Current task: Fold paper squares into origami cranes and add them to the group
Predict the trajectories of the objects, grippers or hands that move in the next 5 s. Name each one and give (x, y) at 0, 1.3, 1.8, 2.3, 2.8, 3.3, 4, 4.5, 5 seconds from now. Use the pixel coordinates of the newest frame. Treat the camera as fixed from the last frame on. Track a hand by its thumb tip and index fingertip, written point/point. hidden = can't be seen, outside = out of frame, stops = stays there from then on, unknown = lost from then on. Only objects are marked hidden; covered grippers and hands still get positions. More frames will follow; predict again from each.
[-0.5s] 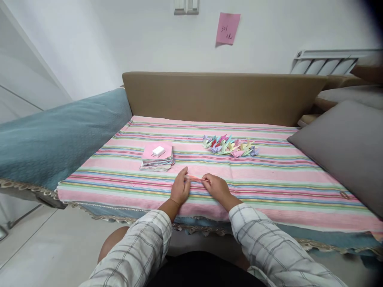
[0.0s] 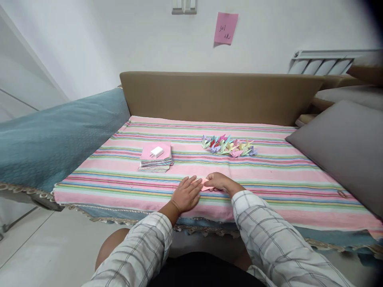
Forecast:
left hand: (199, 196)/(205, 186) (202, 199)/(206, 187) (201, 191)/(202, 187) (201, 188)/(199, 190) (200, 185)/(199, 187) (200, 186)/(198, 190) (200, 187)/(198, 192) (199, 188)/(204, 187) (197, 191)/(204, 187)
right hand: (204, 186)/(207, 185) (212, 191)/(207, 189) (208, 189)/(207, 189) (208, 187)/(209, 191) (208, 185)/(210, 190) (207, 185)/(210, 189) (206, 187)/(208, 189) (206, 187)/(208, 188) (214, 187)/(209, 185)

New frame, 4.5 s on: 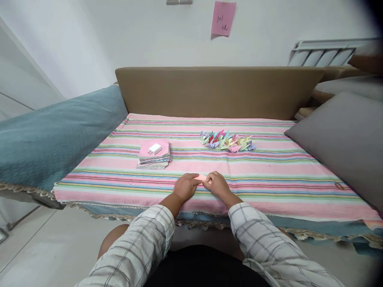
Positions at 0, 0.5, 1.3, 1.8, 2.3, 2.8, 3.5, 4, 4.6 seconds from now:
left hand: (197, 184)/(203, 182) (195, 187)/(203, 183) (192, 186)/(196, 185) (201, 197)/(207, 186) (201, 195)/(205, 183) (204, 199)/(203, 183) (194, 187)/(200, 186) (198, 189)/(200, 187) (199, 187)/(199, 189)
right hand: (204, 182)/(207, 183) (212, 183)/(207, 181) (206, 182)/(204, 180) (206, 182)/(204, 180) (210, 183)/(204, 180) (211, 181)/(204, 181) (206, 187)/(203, 184) stops

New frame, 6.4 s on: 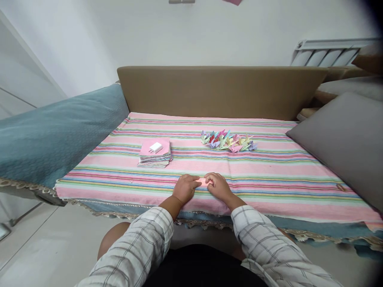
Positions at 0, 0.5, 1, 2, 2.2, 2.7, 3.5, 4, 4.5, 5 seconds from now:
left hand: (197, 185)/(202, 185) (196, 185)/(202, 185) (198, 185)/(203, 184) (196, 189)/(202, 181) (201, 196)/(203, 181) (200, 197)/(202, 183) stops
right hand: (211, 185)/(206, 183) (210, 187)/(202, 186) (203, 194)/(199, 180) (201, 196)/(200, 181) (201, 196)/(200, 181) (210, 182)/(207, 179) (202, 179)/(199, 180) (202, 180)/(200, 180) (202, 182)/(201, 183) (202, 185)/(200, 186)

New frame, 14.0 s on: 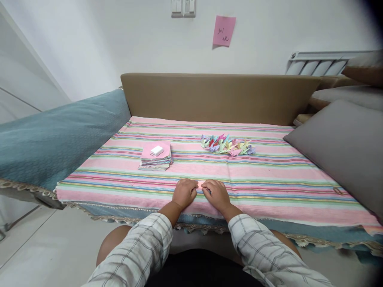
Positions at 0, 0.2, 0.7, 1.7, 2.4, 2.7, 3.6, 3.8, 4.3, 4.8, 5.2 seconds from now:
left hand: (194, 189)/(199, 188) (194, 189)/(199, 188) (197, 188)/(200, 184) (191, 183)/(187, 169) (197, 192)/(202, 189) stops
right hand: (203, 188)/(201, 187) (203, 188)/(201, 187) (201, 188)/(201, 186) (203, 179)/(201, 177) (208, 178)/(204, 177) (205, 186)/(204, 188) (203, 185)/(203, 186) (204, 185)/(202, 187) (204, 187)/(202, 187) (208, 189)/(206, 185) (211, 188)/(207, 185)

